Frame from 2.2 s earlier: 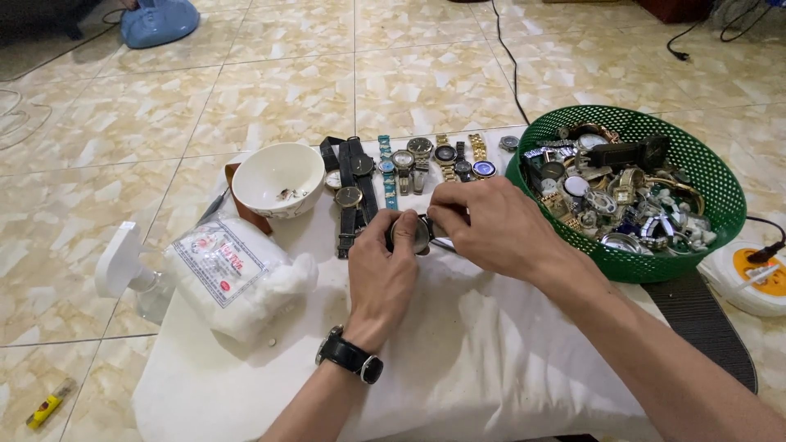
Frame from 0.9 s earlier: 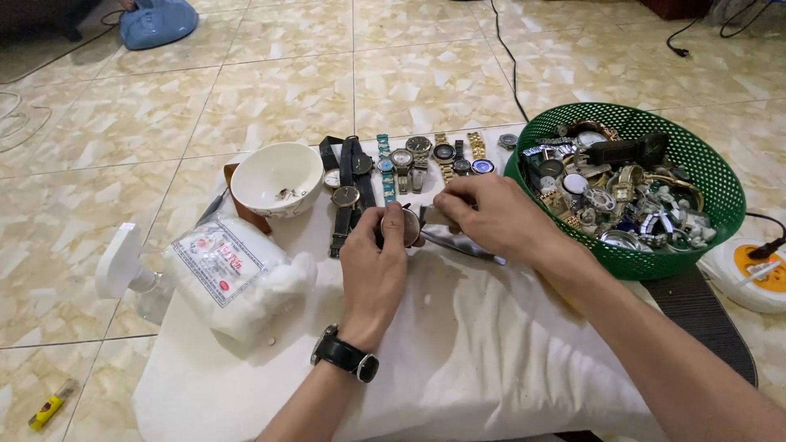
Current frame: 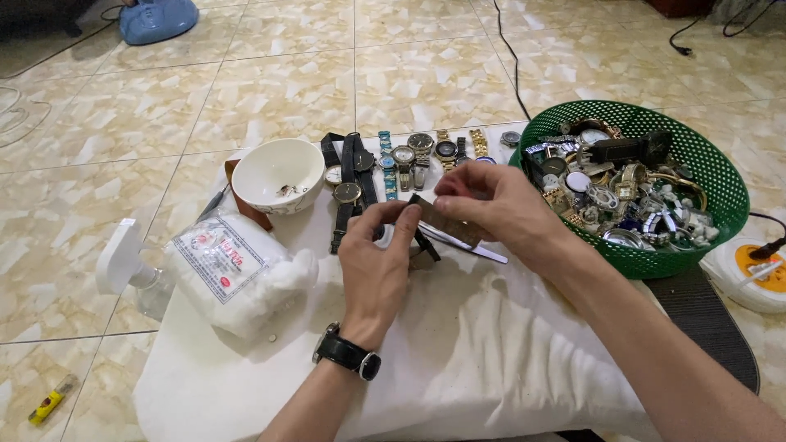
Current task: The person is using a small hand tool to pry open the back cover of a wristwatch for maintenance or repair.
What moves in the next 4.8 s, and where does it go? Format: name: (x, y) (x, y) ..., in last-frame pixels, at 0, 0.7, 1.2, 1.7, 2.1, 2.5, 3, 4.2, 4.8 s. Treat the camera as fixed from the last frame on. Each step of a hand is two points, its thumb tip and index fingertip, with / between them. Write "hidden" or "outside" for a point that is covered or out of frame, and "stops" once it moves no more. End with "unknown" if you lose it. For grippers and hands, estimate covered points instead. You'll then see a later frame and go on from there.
thin red hand tool: (452, 187) (442, 172) (469, 162) (458, 165) (441, 176) hidden hidden hidden hidden
tiny metal spring bar: hidden hidden (430, 189) (423, 195) (414, 195) (406, 197) hidden hidden hidden
right hand: (437, 211)/(437, 199) (417, 196)/(425, 168) (438, 174)/(448, 158) (432, 187)/(442, 169) (420, 186)/(425, 181) (428, 199)/(416, 206) (420, 201)/(408, 205) (421, 203)/(411, 215) (418, 203)/(415, 207)

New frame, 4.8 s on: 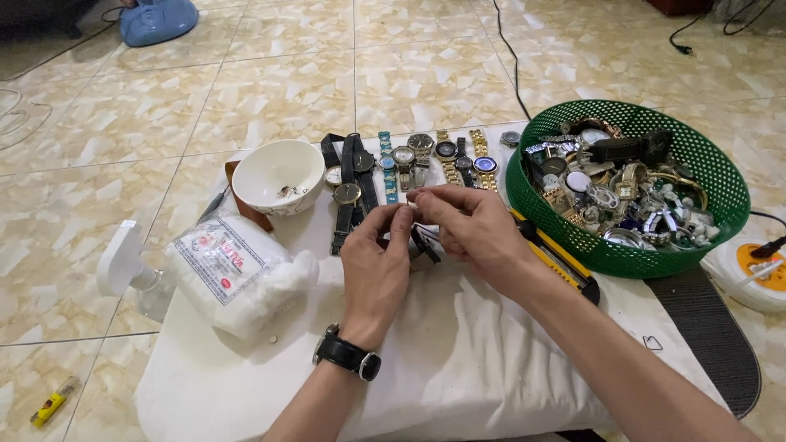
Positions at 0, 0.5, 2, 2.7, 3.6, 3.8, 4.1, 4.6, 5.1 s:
round wristwatch with black strap: (415, 237) (413, 247) (430, 206) (430, 204) (414, 207) stops
thin red hand tool: hidden hidden (474, 217) (473, 216) (455, 213) hidden hidden hidden hidden
left hand: (405, 207)/(415, 210) (439, 245)/(406, 218) (427, 216)/(418, 221) (428, 215)/(421, 229) (413, 211)/(413, 249) (411, 214)/(412, 251) stops
right hand: (417, 202)/(414, 206) (443, 198)/(448, 197) (433, 198)/(439, 202) (436, 195)/(439, 199) (425, 214)/(439, 199) (426, 218)/(426, 223) (426, 212)/(419, 218) (419, 213)/(414, 224) (418, 213)/(414, 224)

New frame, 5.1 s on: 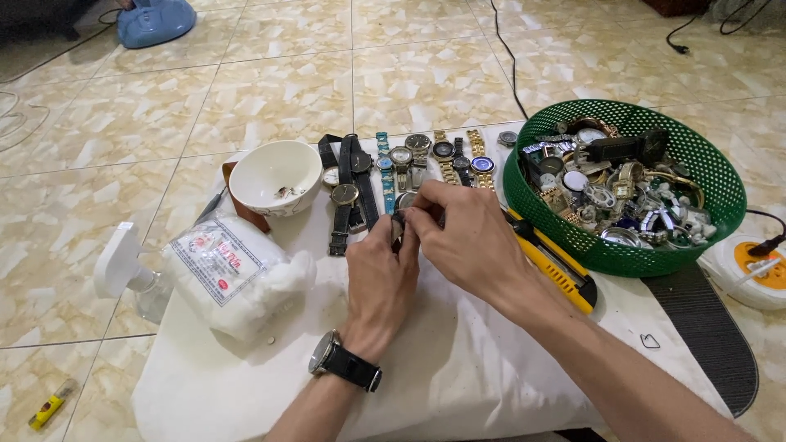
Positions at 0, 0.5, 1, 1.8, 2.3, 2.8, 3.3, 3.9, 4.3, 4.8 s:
round wristwatch with black strap: (407, 206) (407, 210) (408, 212) (408, 215) (413, 216) (420, 221) (412, 222) (404, 220) (398, 225) (396, 216)
left hand: (409, 219)/(407, 250) (414, 221)/(409, 251) (415, 223)/(409, 255) (416, 224)/(410, 261) (419, 227)/(411, 268) (426, 229)/(419, 265) (428, 220)/(411, 221) (403, 214)/(398, 218) (412, 220)/(390, 209) (413, 214)/(386, 187)
right hand: (417, 212)/(412, 223) (420, 214)/(417, 227) (421, 214)/(419, 229) (423, 215)/(422, 232) (427, 215)/(412, 227) (432, 221)/(428, 231) (436, 215)/(432, 222) (428, 217)/(423, 216) (424, 213)/(418, 211) (426, 210)/(422, 207)

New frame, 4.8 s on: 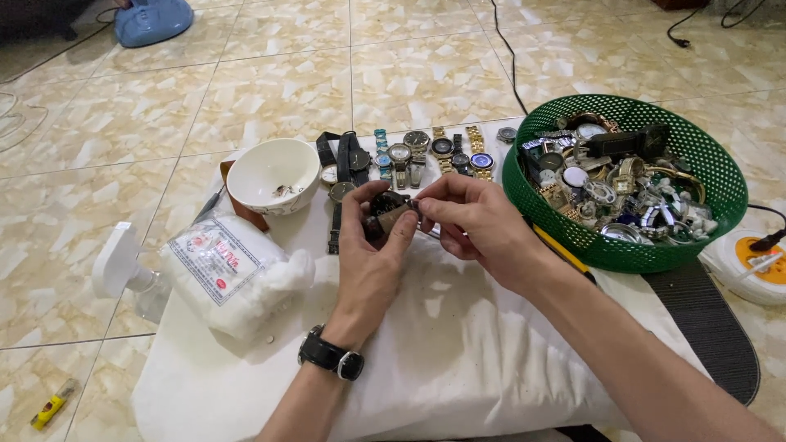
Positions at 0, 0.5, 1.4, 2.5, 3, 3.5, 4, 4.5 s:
round wristwatch with black strap: (393, 212) (394, 213) (401, 212) (391, 222) (382, 217) (385, 216) (385, 223) (379, 226)
left hand: (410, 210)/(382, 183) (401, 203)/(388, 183) (380, 193)/(399, 204) (364, 168)/(404, 190) (380, 177)/(399, 202) (372, 172)/(399, 207) (370, 175)/(397, 210) (367, 180)/(391, 206)
right hand: (422, 205)/(419, 203) (426, 209)/(419, 205) (427, 204)/(424, 197) (414, 211)/(410, 204) (406, 212)/(397, 206) (409, 216)/(403, 212) (409, 225)/(405, 221) (406, 220)/(397, 219)

